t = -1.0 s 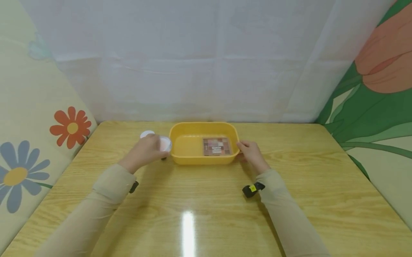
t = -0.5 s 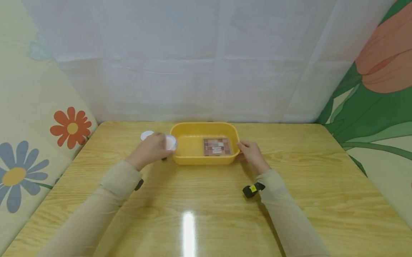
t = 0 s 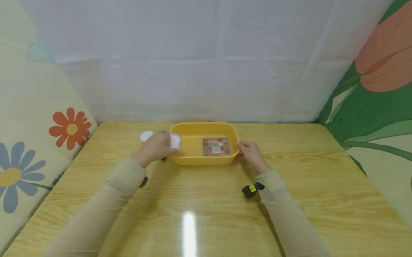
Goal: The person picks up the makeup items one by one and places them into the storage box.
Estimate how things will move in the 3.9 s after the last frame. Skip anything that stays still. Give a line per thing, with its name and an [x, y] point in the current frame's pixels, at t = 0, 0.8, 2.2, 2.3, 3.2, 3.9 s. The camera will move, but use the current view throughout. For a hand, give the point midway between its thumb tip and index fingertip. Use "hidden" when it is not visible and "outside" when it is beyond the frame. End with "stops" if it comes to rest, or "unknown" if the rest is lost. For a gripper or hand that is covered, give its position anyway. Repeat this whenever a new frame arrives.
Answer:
round white and pink powder compact: [174, 141] [181, 142] [189, 146] [189, 146] [196, 141] [196, 140]
left hand: [174, 150] [180, 150] [188, 148] [188, 149] [194, 148] [195, 143]

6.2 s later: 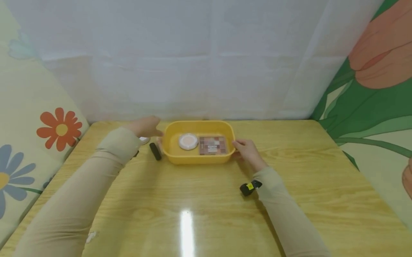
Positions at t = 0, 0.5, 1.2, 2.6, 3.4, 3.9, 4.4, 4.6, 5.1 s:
small white-lidded jar: [144, 140] [144, 140] hidden [144, 135] [144, 136] [144, 137] [142, 135] [144, 133] [149, 133]
left hand: [162, 128] [157, 129] [149, 135] [144, 134] [144, 140] [145, 143] [144, 140] [146, 137] [153, 136]

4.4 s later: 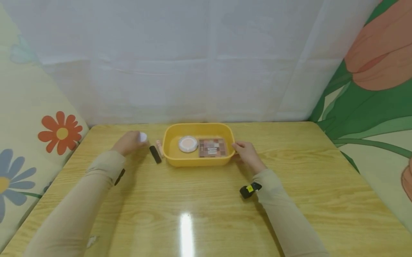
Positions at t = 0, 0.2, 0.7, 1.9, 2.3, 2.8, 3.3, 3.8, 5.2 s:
small white-lidded jar: [142, 138] [144, 136] [149, 136] [166, 136] [173, 140] [179, 147] [183, 151] [186, 152] [186, 152]
left hand: [144, 143] [146, 140] [153, 139] [169, 135] [175, 140] [182, 146] [187, 151] [189, 155] [189, 154]

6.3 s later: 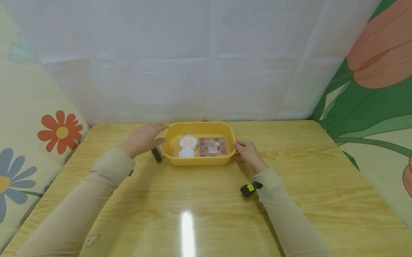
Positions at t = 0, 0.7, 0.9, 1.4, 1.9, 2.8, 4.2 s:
black lipstick tube: [156, 155] [156, 155] [156, 155] [156, 155] [156, 155] [156, 153] [148, 152]
left hand: [167, 134] [157, 138] [158, 140] [157, 142] [152, 150] [154, 151] [148, 150]

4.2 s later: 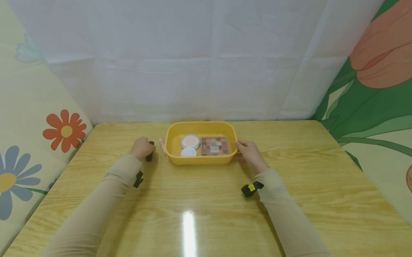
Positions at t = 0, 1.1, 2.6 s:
black lipstick tube: [150, 151] [157, 141] [174, 140]
left hand: [151, 149] [158, 140] [178, 134]

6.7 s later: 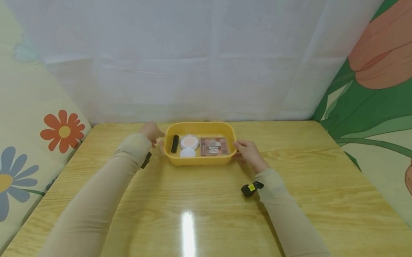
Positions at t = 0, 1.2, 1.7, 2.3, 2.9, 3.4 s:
slim pink lip gloss tube: [162, 148] hidden hidden [156, 147] [155, 143] [158, 138]
left hand: [161, 135] [159, 152] [157, 153] [155, 152] [155, 148] [157, 144]

